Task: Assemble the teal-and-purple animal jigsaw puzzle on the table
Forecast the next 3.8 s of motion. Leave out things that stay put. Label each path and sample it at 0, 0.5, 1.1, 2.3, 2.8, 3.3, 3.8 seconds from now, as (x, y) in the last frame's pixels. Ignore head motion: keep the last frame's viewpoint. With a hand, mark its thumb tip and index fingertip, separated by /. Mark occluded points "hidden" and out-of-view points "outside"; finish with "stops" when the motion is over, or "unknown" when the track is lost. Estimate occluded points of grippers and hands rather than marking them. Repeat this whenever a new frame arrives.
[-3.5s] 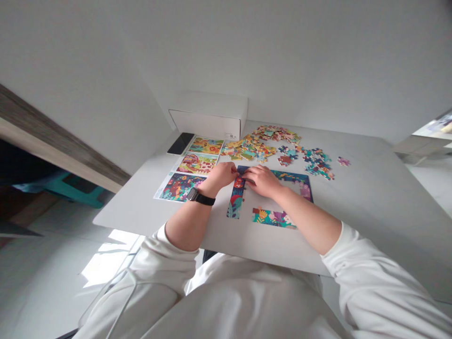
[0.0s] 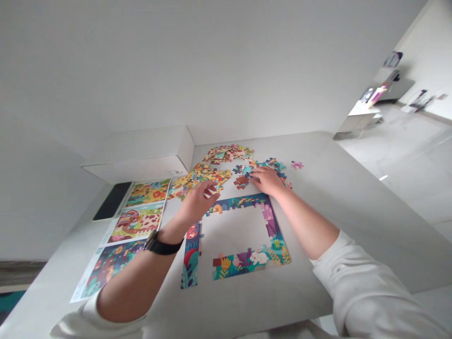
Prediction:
pink puzzle piece: (297, 165) (297, 165) (297, 165) hidden (299, 165) (298, 164) (287, 164)
left hand: (218, 194)/(217, 187) (241, 186)/(241, 173) (247, 178)/(247, 169) (261, 179)/(259, 174) (269, 193)/(268, 182) (259, 177)/(256, 171) (263, 185)/(264, 176)
right hand: (251, 179)/(248, 177) (252, 181)/(249, 175) (270, 171)/(269, 167) (286, 167)/(276, 162) (305, 166)/(300, 161) (299, 168)/(293, 160) (287, 168)/(279, 163)

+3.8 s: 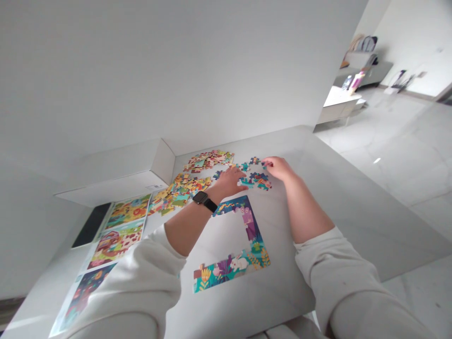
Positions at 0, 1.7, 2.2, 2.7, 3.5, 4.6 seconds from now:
pink puzzle piece: (266, 164) (277, 164) hidden hidden (280, 169) (280, 169)
left hand: (245, 188)/(246, 178) (257, 185)/(260, 168) (230, 171)/(238, 167) (227, 171)/(236, 166) (224, 180)/(227, 173) unknown
right hand: (268, 167)/(260, 162) (278, 168)/(272, 163) (272, 169)/(270, 166) (265, 166)/(255, 163) (244, 176)/(243, 175) (256, 164)/(253, 163)

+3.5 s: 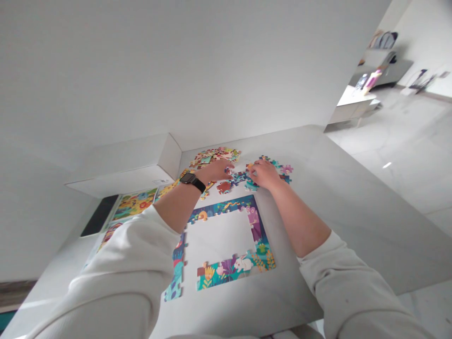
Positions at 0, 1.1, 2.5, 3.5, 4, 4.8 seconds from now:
reddish-brown puzzle piece: hidden hidden (205, 164) (221, 183) (224, 173) (228, 174)
right hand: (250, 174)/(249, 174) (263, 163)/(260, 162) (263, 164)/(259, 161) (263, 164)/(259, 163) (268, 157)/(265, 156) (268, 152)/(267, 155)

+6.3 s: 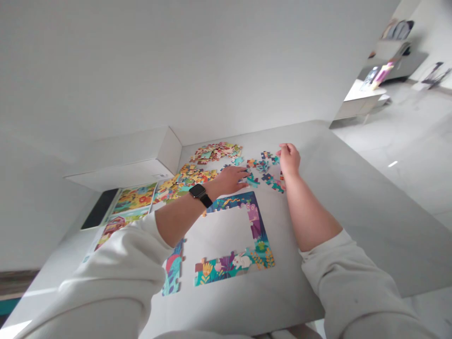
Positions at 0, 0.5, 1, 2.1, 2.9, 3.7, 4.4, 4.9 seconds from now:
pink puzzle piece: (291, 161) (289, 157) (287, 152) (267, 159) hidden (292, 169) stops
dark teal edge puzzle piece: hidden hidden hidden hidden hidden (235, 182) (201, 258) (200, 265)
left hand: (247, 184)/(250, 176) (250, 187)/(251, 176) (252, 188)/(257, 176) (237, 181)/(243, 167) (254, 177)/(253, 165) (228, 192)/(230, 178) (190, 273)/(191, 259) (186, 287)/(188, 269)
right hand: (284, 146)/(278, 147) (263, 170)/(264, 163) (283, 156)/(281, 155) (260, 166)/(259, 165) (283, 159)/(279, 161) (285, 136)/(282, 134) (208, 274)/(203, 266) (210, 274)/(200, 275)

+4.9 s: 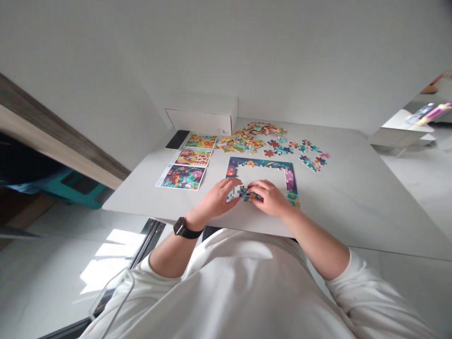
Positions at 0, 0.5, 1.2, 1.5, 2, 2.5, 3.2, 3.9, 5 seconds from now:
left hand: (237, 197)/(242, 186) (231, 201)/(235, 189) (230, 200)/(236, 196) (232, 201)/(239, 195) (239, 207)/(245, 199) (240, 207)/(245, 199) (241, 206)/(247, 198) (230, 198)/(232, 178) (247, 158)/(240, 162)
right hand: (251, 198)/(245, 195) (244, 199)/(239, 197) (243, 201)/(238, 198) (253, 195)/(247, 194) (252, 201)/(247, 195) (252, 201)/(247, 195) (252, 200)/(247, 195) (299, 206)/(293, 190) (319, 164)/(317, 165)

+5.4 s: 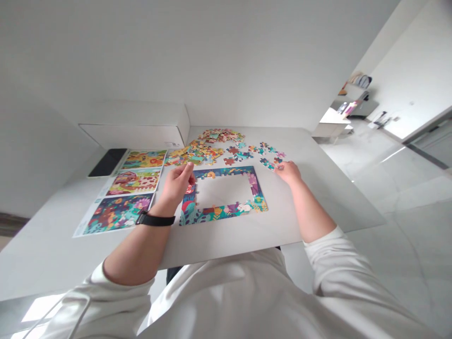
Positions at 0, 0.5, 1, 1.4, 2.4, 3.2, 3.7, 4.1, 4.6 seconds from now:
teal and pink puzzle piece: (276, 168) (269, 158) (237, 169) (224, 181) (221, 184) (229, 188) stops
left hand: (192, 162)/(191, 179) (190, 162)/(190, 172) (200, 167)/(198, 181) (219, 181)/(216, 187) (218, 182)/(214, 189) (220, 191)/(222, 188) (224, 201)/(229, 194) (220, 190)/(223, 185) (210, 178)/(212, 176)
right hand: (275, 169)/(276, 169) (271, 155)/(276, 157) (240, 167)/(244, 167) (228, 178)/(231, 178) (230, 188)/(223, 182) (236, 191)/(233, 189) (235, 189)/(232, 189) (270, 160)/(267, 156) (280, 164)/(278, 158)

